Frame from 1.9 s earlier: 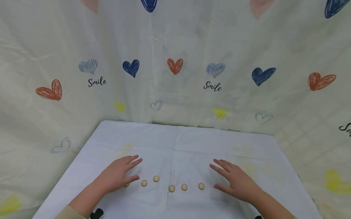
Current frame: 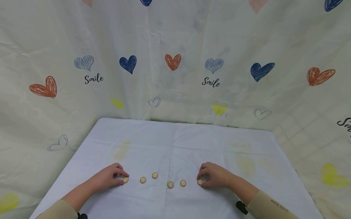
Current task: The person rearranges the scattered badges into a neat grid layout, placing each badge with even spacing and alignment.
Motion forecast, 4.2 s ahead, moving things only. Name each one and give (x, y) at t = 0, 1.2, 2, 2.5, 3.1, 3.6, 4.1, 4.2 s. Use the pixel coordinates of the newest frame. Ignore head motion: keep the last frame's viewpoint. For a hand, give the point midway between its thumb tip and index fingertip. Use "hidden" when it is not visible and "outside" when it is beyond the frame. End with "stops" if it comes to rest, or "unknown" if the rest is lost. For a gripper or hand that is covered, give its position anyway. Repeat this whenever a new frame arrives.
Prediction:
round tan badge: (200, 182) (188, 154) (182, 151) stops
right hand: (204, 184) (192, 156) (186, 153) (189, 163) (190, 181) (187, 185) stops

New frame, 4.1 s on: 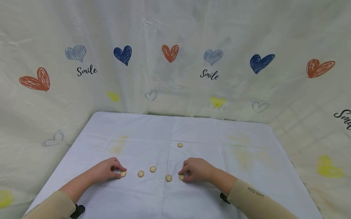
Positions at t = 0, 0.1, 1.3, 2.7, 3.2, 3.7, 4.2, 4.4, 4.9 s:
round tan badge: (182, 177) (181, 177) (186, 170) (194, 146) stops
right hand: (186, 179) (186, 179) (190, 172) (198, 147) (199, 147) (193, 157) (181, 171) (176, 178) (173, 181)

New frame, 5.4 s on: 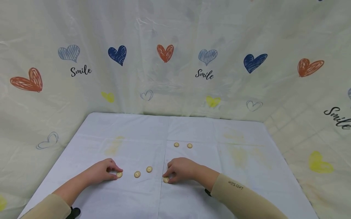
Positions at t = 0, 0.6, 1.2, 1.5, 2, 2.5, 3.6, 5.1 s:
round tan badge: (166, 179) (167, 180) (175, 169) (188, 156) (203, 147) stops
right hand: (170, 182) (172, 181) (180, 171) (194, 159) (207, 148) (206, 147) (173, 158) (154, 171)

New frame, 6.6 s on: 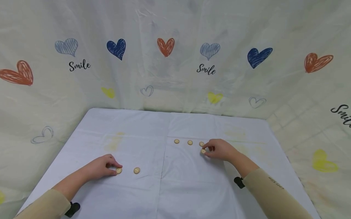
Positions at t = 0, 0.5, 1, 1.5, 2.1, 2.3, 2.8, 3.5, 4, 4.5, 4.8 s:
right hand: (208, 153) (208, 153) (208, 153) (208, 154) (209, 153) (209, 153) (197, 151) (153, 163) (141, 172) stops

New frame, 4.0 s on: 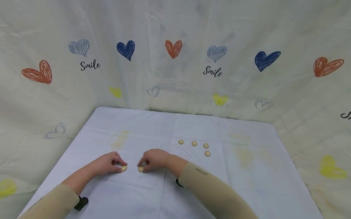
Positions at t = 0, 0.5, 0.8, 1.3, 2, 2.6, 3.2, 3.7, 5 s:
round tan badge: (141, 168) (141, 169) (143, 169) (144, 169) (152, 163) (194, 149) stops
right hand: (145, 170) (145, 172) (147, 171) (149, 171) (157, 164) (198, 151) (199, 153) (198, 153) (212, 154)

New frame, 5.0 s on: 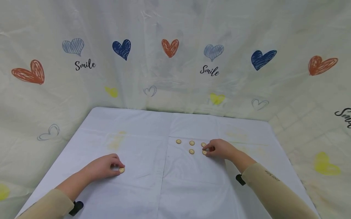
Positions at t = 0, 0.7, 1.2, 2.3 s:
round tan badge: (122, 170) (125, 167) (152, 154) (176, 151)
left hand: (127, 172) (130, 168) (156, 156) (180, 152)

